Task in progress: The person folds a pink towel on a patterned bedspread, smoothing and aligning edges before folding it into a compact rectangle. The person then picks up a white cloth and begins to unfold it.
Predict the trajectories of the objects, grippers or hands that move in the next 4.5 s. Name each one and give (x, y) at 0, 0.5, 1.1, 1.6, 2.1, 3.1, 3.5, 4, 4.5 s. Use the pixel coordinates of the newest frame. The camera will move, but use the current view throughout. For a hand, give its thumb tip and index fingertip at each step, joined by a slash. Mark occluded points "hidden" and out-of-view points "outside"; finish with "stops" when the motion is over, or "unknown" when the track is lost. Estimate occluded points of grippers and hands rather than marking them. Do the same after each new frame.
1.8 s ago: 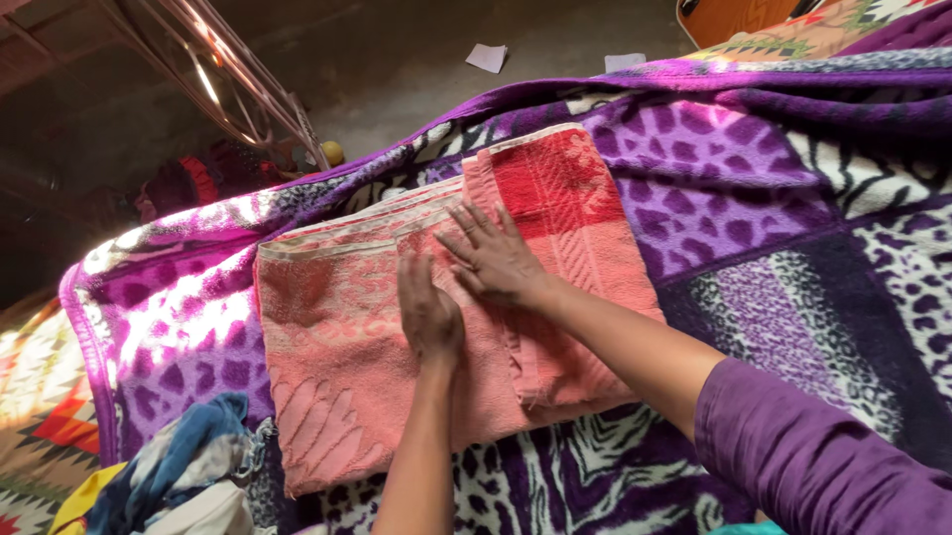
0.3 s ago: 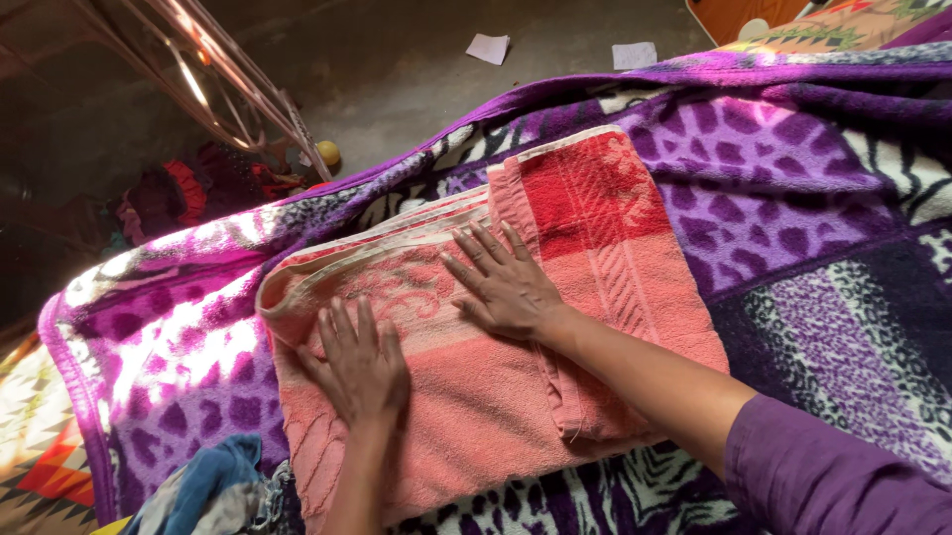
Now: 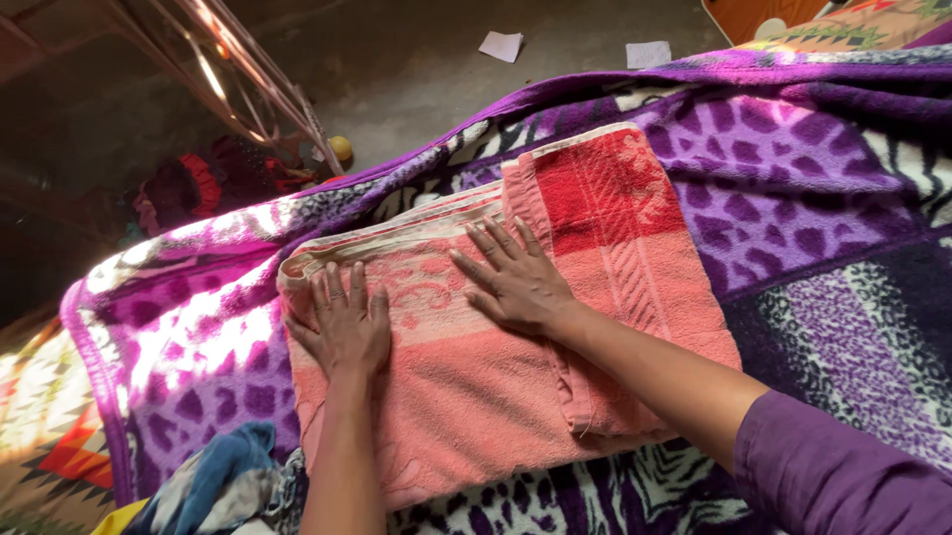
pink towel with red border: (503, 320) (508, 315) (505, 316) (504, 314) (507, 311) (513, 316) (547, 311) (554, 313) (545, 309)
left hand: (375, 293)/(353, 265) (310, 328)/(286, 320) (277, 339)/(270, 348) (397, 329)/(373, 296) (374, 310)/(337, 280) (391, 319)/(363, 294) (507, 318)/(480, 276) (492, 335)/(474, 301) (518, 337)/(494, 303)
right hand: (466, 295)/(453, 248) (468, 296)/(456, 249) (469, 294)/(457, 250) (468, 297)/(455, 250) (463, 295)/(451, 251) (479, 324)/(468, 280) (502, 269)/(499, 230) (495, 293)/(481, 250) (505, 294)/(482, 252)

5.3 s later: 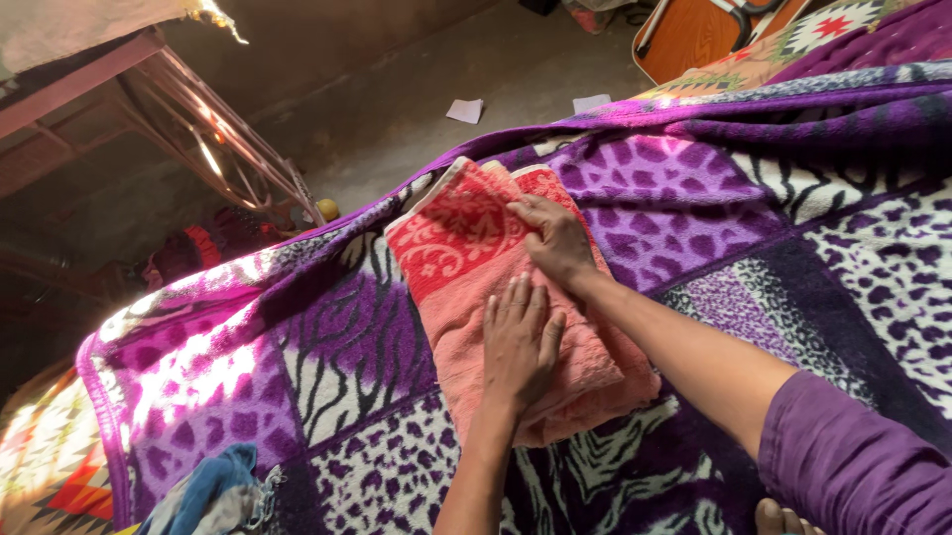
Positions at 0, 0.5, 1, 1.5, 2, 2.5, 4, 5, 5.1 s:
pink towel with red border: (518, 302) (531, 299) (529, 301) (517, 306) (512, 298) (518, 304) (510, 321) stops
left hand: (560, 317)/(538, 283) (618, 330)/(596, 295) (581, 330)/(561, 301) (526, 342)/(515, 339) (513, 356)/(502, 340) (515, 359)/(504, 344) (459, 356)/(450, 343) (416, 383)/(438, 335) (409, 387)/(446, 335)
right hand: (538, 231)/(512, 209) (594, 241)/(574, 212) (548, 249)/(537, 208) (455, 299)/(437, 278) (442, 269)/(425, 240) (500, 242)/(492, 207) (541, 274)/(559, 248) (581, 306)/(540, 306) (581, 307)/(537, 308)

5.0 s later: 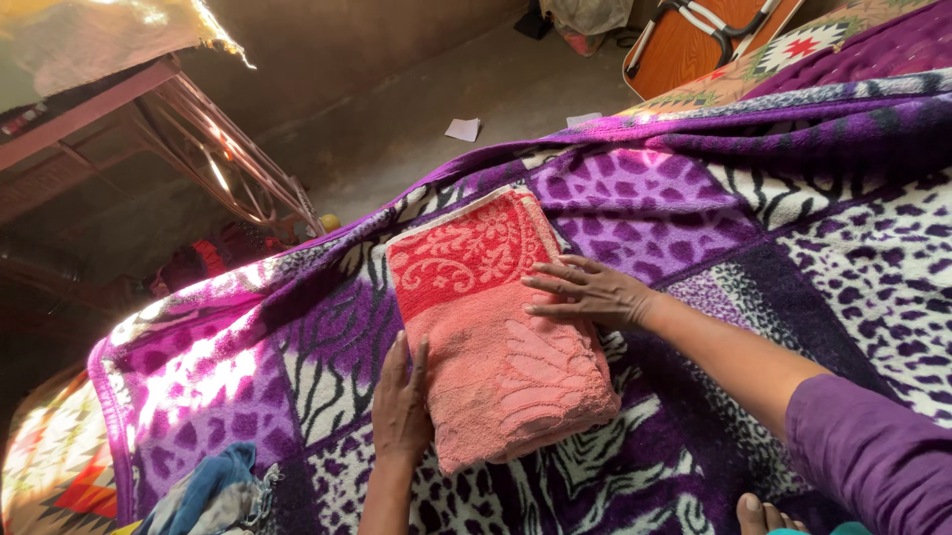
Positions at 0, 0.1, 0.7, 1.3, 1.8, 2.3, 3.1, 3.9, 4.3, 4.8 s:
pink towel with red border: (500, 327) (501, 326) (495, 318) (484, 283) (463, 250) (466, 264) (470, 264) (470, 263) (468, 261) (477, 265)
left hand: (407, 383)/(428, 334) (401, 387)/(436, 335) (436, 361)/(434, 330) (416, 299)/(406, 295) (404, 282)/(400, 299) (423, 277)/(367, 246) (405, 261)/(381, 242) (492, 257)/(479, 227) (473, 244)/(451, 221) (446, 241)/(416, 228)
right hand: (567, 308)/(526, 307) (567, 309)/(524, 309) (581, 320)/(530, 292) (547, 312)/(539, 228) (526, 232)/(534, 255) (515, 241)/(509, 194) (546, 231)/(542, 250) (488, 243)/(476, 210) (484, 241)/(476, 208) (505, 220)/(531, 170)

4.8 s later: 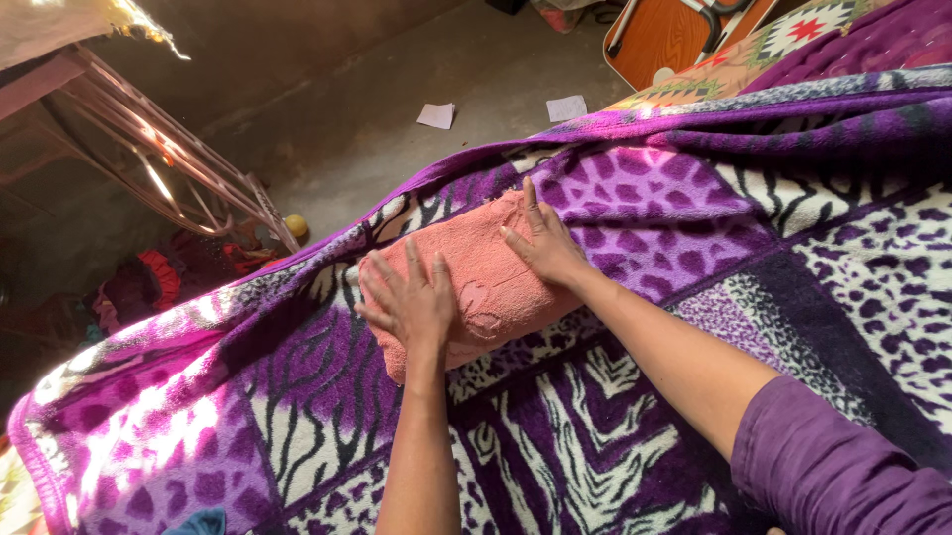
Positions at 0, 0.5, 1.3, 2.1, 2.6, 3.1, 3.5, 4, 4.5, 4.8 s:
pink towel with red border: (473, 282) (473, 293) (451, 274) (465, 343) (466, 337) (471, 337) (469, 339) (467, 337) (468, 338) (463, 321)
left hand: (437, 260)/(402, 243) (412, 292)/(365, 308) (379, 333)/(356, 327) (367, 367)/(381, 385) (442, 288)/(418, 255) (477, 331)/(433, 294) (456, 337)/(419, 302) (457, 301)/(429, 274) (445, 321)/(398, 300) (425, 323)/(348, 332)
right hand: (501, 231)/(527, 174) (512, 253)/(520, 253) (529, 260)/(511, 195) (540, 279)/(531, 276) (438, 280)/(428, 243) (478, 319)/(459, 273) (495, 326)/(483, 270) (463, 306)/(449, 265) (485, 309)/(498, 244) (507, 286)/(554, 241)

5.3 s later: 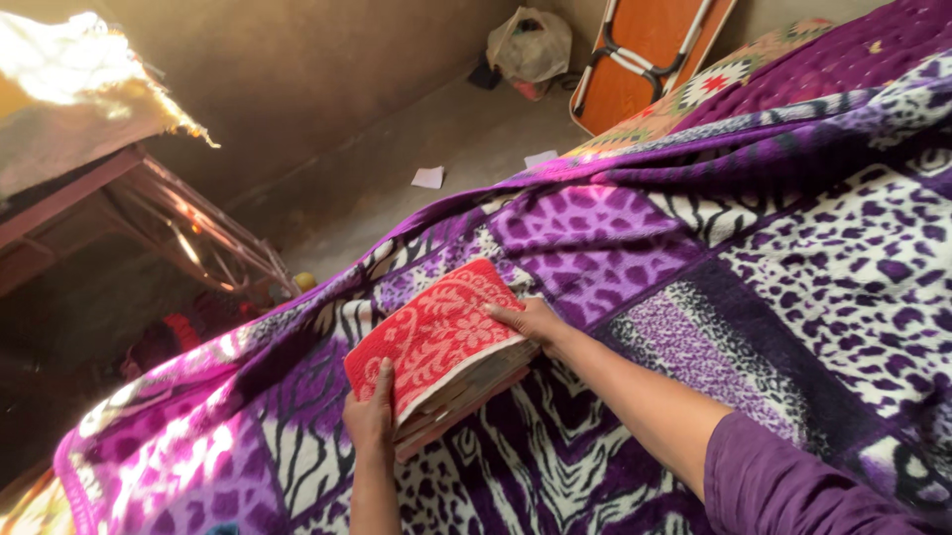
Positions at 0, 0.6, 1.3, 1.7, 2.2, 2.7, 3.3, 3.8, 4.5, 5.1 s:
pink towel with red border: (443, 349) (500, 247) (528, 245) (536, 232) (533, 235) (536, 235) (527, 232) stops
left hand: (388, 362)/(381, 376) (437, 261)/(422, 263) (473, 264)/(432, 262) (528, 228)/(503, 201) (535, 258)/(513, 230) (533, 270)/(510, 241) (356, 261)/(382, 245) (335, 232)/(306, 236) (319, 344)/(265, 320) (286, 438)/(246, 419)
right hand: (488, 311)/(493, 320) (562, 219)/(555, 224) (586, 227)/(609, 223) (535, 221)/(535, 189) (535, 255)/(534, 217) (539, 254)/(539, 218) (549, 174)/(508, 181) (390, 183)/(404, 173) (334, 322)/(321, 280) (315, 364)/(301, 329)

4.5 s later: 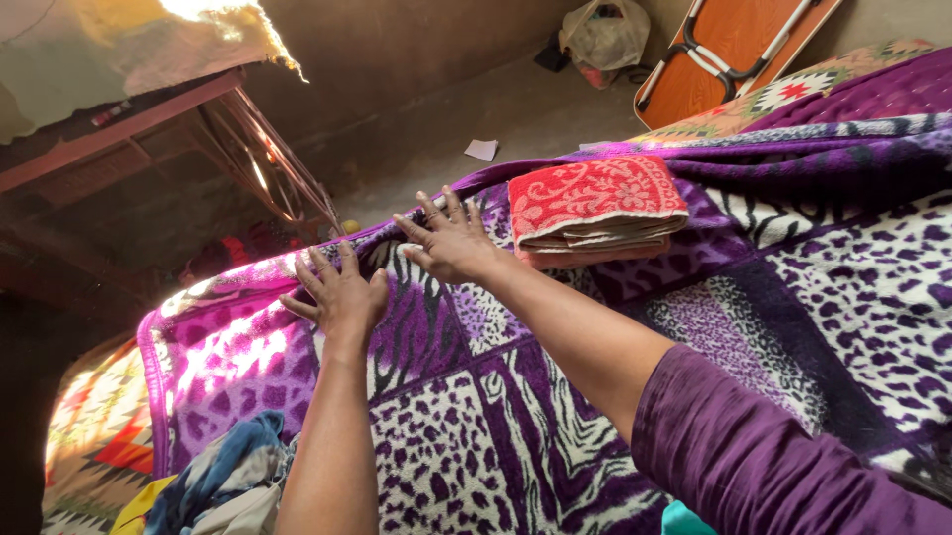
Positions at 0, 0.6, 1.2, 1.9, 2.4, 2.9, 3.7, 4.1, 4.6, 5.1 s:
blue and white tie-dye cloth: (223, 468) (223, 468) (223, 468) (177, 458) (204, 389) (307, 349) (396, 247) (423, 256) (374, 295) (357, 281)
yellow cloth: (138, 510) (138, 510) (138, 510) (138, 510) (138, 510) (138, 510) (215, 471) (265, 471) (292, 447) (284, 434)
white cloth with orange trim: (241, 513) (241, 513) (241, 513) (241, 513) (241, 513) (241, 513) (328, 499) (423, 475) (449, 478) (449, 478)
left hand: (384, 273)/(340, 242) (337, 352)/(304, 329) (282, 464)/(283, 442) (281, 450)/(256, 436) (323, 312)/(305, 314) (423, 232)/(413, 234) (363, 368)/(357, 345) (337, 384)/(320, 371) (318, 308)/(303, 280) (392, 330)/(347, 261)
right hand: (404, 253)/(397, 215) (379, 288)/(370, 256) (379, 292)/(367, 260) (345, 326)/(327, 297) (364, 329)/(341, 286) (386, 250)/(392, 226) (473, 160)/(461, 149) (512, 158)/(504, 147) (417, 263)/(404, 268) (386, 300)/(384, 296)

